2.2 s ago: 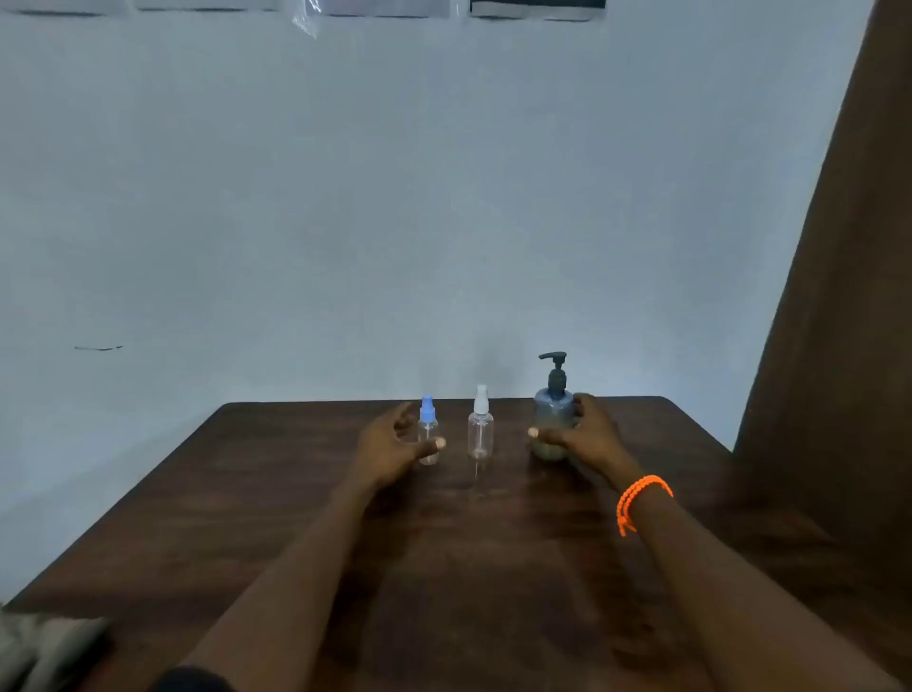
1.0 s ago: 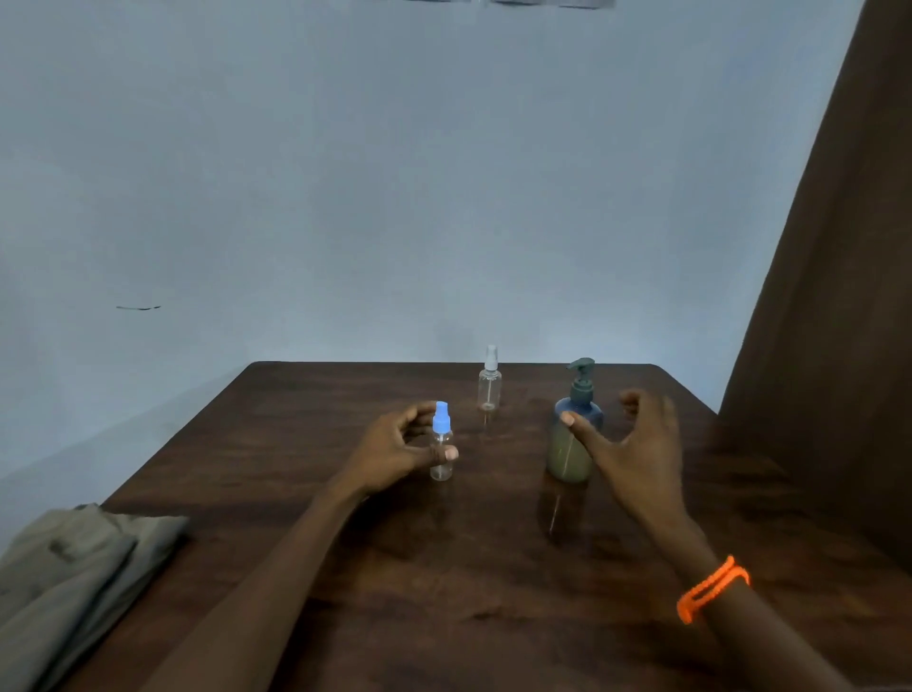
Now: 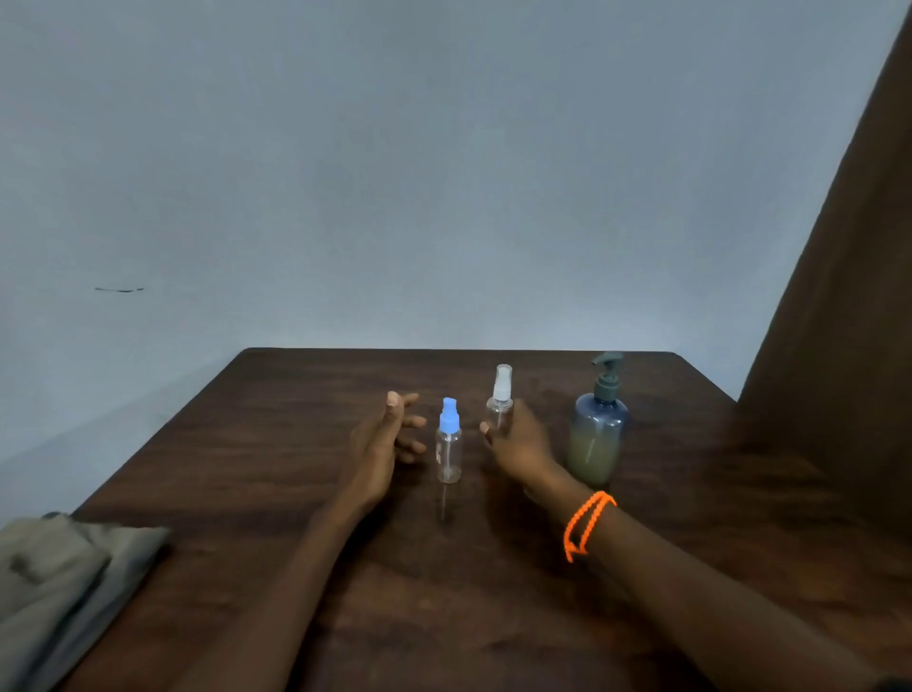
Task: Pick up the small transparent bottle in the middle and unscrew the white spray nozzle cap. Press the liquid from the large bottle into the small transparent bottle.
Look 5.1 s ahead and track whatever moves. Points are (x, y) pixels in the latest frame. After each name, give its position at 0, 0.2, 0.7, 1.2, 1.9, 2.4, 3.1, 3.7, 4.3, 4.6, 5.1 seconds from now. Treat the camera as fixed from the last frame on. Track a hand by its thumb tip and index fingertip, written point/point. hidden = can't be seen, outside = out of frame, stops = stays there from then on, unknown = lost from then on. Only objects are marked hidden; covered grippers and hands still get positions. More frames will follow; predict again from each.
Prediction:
small transparent bottle: (497, 419) (515, 462) (520, 467) (521, 467) (523, 466) (537, 460) (571, 389) (561, 397) stops
white spray nozzle cap with tube: (503, 382) (521, 420) (525, 420) (527, 423) (560, 394) (651, 527) (656, 538) stops
left hand: (392, 389)/(419, 394) (397, 388)/(419, 394) (511, 466)/(508, 433) (536, 464)/(512, 457) (536, 476)/(519, 447) (553, 466)/(524, 445) (563, 381)/(574, 364) (500, 379)/(553, 377) (469, 378)/(536, 375) (472, 380)/(538, 381) (472, 382)/(539, 382)
right hand: (485, 424)/(490, 412) (500, 469)/(507, 458) (508, 427)/(529, 410) (526, 438)/(523, 402) (554, 405)/(567, 372) (649, 538)/(661, 511) (583, 318)/(578, 342) (573, 336)/(566, 356) (577, 352)/(578, 373) (578, 345)/(580, 366) (584, 346)/(593, 362)

